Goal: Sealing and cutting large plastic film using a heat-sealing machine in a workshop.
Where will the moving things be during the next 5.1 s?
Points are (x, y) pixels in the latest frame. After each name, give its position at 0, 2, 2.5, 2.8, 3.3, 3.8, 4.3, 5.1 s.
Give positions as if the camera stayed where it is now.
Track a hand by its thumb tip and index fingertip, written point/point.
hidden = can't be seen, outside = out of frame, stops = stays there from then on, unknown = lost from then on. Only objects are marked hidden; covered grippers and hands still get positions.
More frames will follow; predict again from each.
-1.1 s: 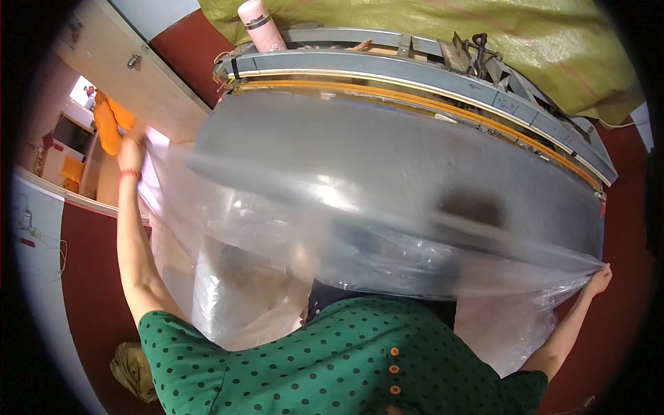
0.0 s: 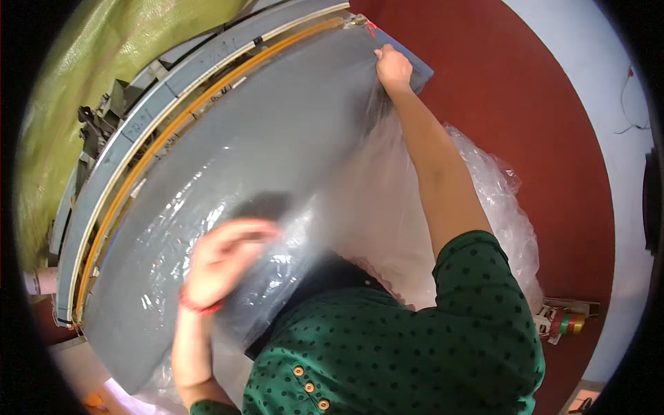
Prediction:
large clear plastic film: (311, 213) (256, 277) (190, 348) (191, 295) (203, 285) (214, 282) (214, 259) (213, 234)
left hand: (231, 251)/(241, 234) outside unknown
right hand: (376, 51)/(384, 54) (373, 49)/(380, 52) (376, 46)/(383, 48) (381, 47)/(389, 50) (384, 47)/(391, 49) (413, 39)/(409, 43) (412, 27)/(405, 28) (339, 21)/(342, 21)

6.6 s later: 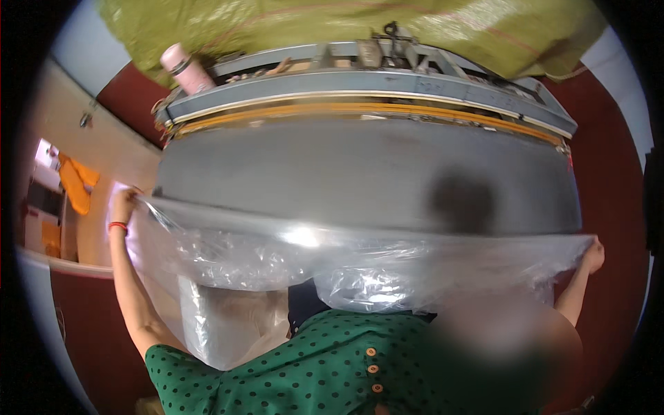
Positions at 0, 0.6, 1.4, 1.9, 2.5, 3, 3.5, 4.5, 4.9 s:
large clear plastic film: (358, 254) (427, 226) (445, 248) (361, 238) (351, 234) (357, 229) (389, 213) (391, 202) (365, 217)
left hand: (145, 206)/(150, 199) (170, 162)/(164, 158) (449, 293)/(471, 268) (93, 209)/(95, 201) (253, 199)/(250, 180) (267, 156)/(262, 148) (222, 134)/(225, 136) (194, 130)/(199, 129) (202, 154)/(203, 151)
right hand: (597, 235)/(597, 240) (579, 200)/(578, 204) (578, 197)/(578, 201) (577, 195)/(579, 199) (578, 196)/(582, 200) (586, 200)/(586, 205) (593, 178)/(590, 179) (554, 136)/(551, 140) (588, 163)/(591, 163)

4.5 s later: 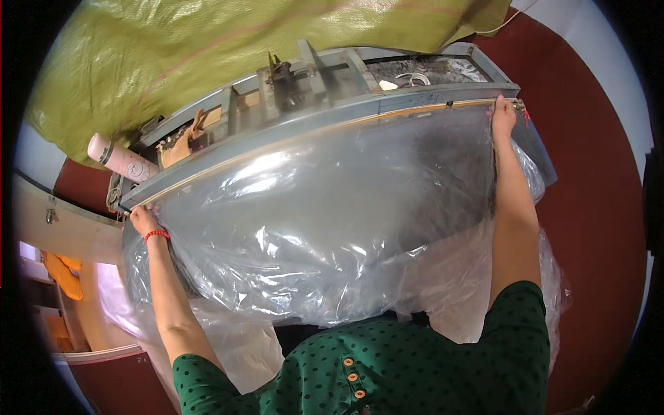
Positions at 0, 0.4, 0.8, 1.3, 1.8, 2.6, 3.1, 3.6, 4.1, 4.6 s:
large clear plastic film: (337, 228) (306, 261) (277, 301) (330, 291) (283, 266) (292, 324) (250, 279) (291, 273) (392, 253) (386, 252)
left hand: (140, 206)/(144, 203) (148, 237)/(148, 235) (148, 296)/(145, 290) (208, 335)/(209, 332) (86, 270)/(81, 256) (174, 369)/(177, 365) (108, 278)/(98, 272) (145, 244)/(136, 237) (177, 197)/(179, 191) (478, 282)/(479, 267)
right hand: (500, 98)/(498, 102) (545, 118)/(548, 116) (205, 239)/(199, 221) (524, 143)/(524, 143) (562, 165)/(561, 170) (555, 148)/(553, 149) (554, 161)/(552, 165) (543, 157)/(544, 159) (534, 153)/(539, 157) (535, 156)/(536, 158)

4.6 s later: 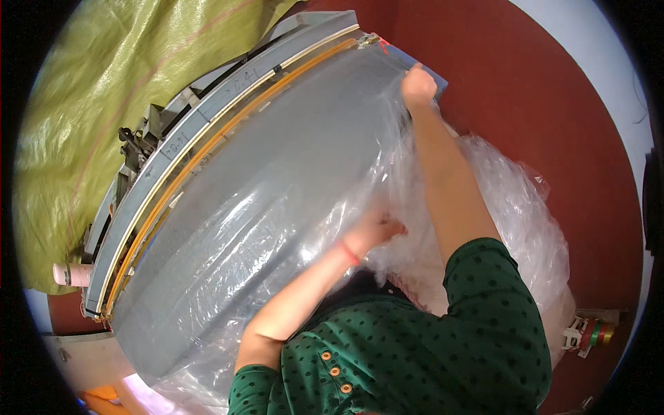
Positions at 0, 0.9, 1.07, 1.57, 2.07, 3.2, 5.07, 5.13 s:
large clear plastic film: (316, 239) (295, 255) (294, 255) (296, 253) (277, 235) (257, 239) (227, 302) (227, 301)
left hand: (399, 224)/(394, 209) (278, 289)/(289, 294) (270, 294)/(276, 295) (233, 218)/(224, 209) (145, 237)/(151, 238) (146, 255)/(152, 257) (141, 334)/(125, 331) (144, 335)/(125, 327)
right hand: (412, 71)/(416, 73) (410, 68)/(420, 69) (409, 69)/(420, 69) (432, 61)/(435, 64) (365, 48)/(369, 51) (334, 71)/(341, 70) (421, 64)/(427, 65) (421, 66)/(428, 67)

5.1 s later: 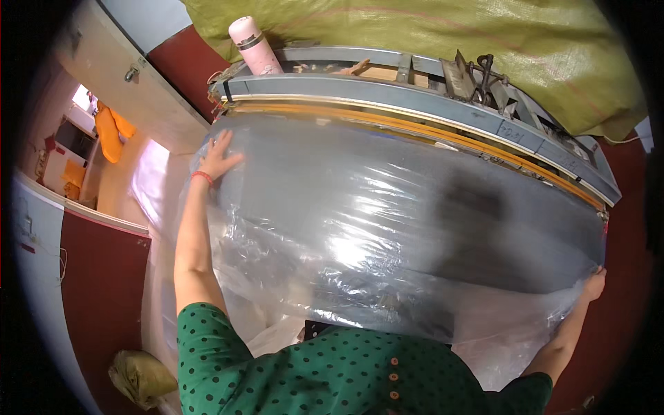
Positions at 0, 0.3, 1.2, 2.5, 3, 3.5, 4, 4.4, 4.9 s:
large clear plastic film: (368, 244) (422, 251) (494, 302) (389, 252) (395, 257) (449, 247) (448, 233) (430, 241) (386, 263)
left hand: (242, 159)/(232, 133) (253, 142)/(251, 116) (480, 402)/(495, 404) (299, 197)/(298, 166) (308, 150)/(303, 145) (255, 117)/(256, 122) (254, 105)/(255, 112) (247, 115)/(249, 115) (190, 204)/(190, 197)
right hand: (601, 265)/(601, 270) (596, 256)/(596, 254) (598, 254)/(597, 259) (601, 257)/(601, 260) (611, 271)/(607, 267) (600, 213)/(598, 213) (598, 203)/(597, 208) (598, 184)/(600, 185) (417, 173)/(421, 175)

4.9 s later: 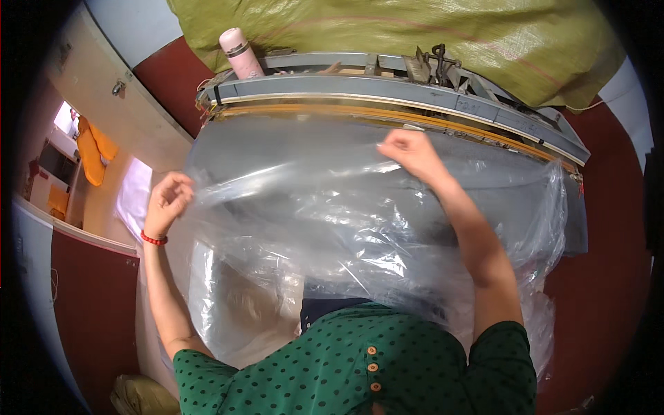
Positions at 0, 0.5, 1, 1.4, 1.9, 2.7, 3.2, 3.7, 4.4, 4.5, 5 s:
large clear plastic film: (368, 228) (385, 233) (416, 254) (426, 242) (427, 252) (419, 229) (406, 228) (426, 249) (433, 243) (429, 231) (418, 207)
left hand: (187, 192)/(186, 185) (254, 177)/(252, 158) (322, 207)/(319, 186) (320, 132)/(321, 135) (411, 273)/(414, 259) (271, 186)/(278, 185) (335, 147)/(347, 124) (379, 182)/(377, 164) (354, 133)/(351, 134) (325, 119)/(328, 125) (283, 107)/(281, 113)
right hand: (386, 149)/(390, 152) (533, 190)/(533, 191) (566, 215)/(567, 219) (565, 215)/(566, 218) (565, 214)/(566, 218) (565, 216)/(566, 220) (568, 229)/(568, 232) (569, 263)/(567, 267) (581, 224)/(578, 224) (571, 199)/(569, 201) (538, 153)/(540, 159)

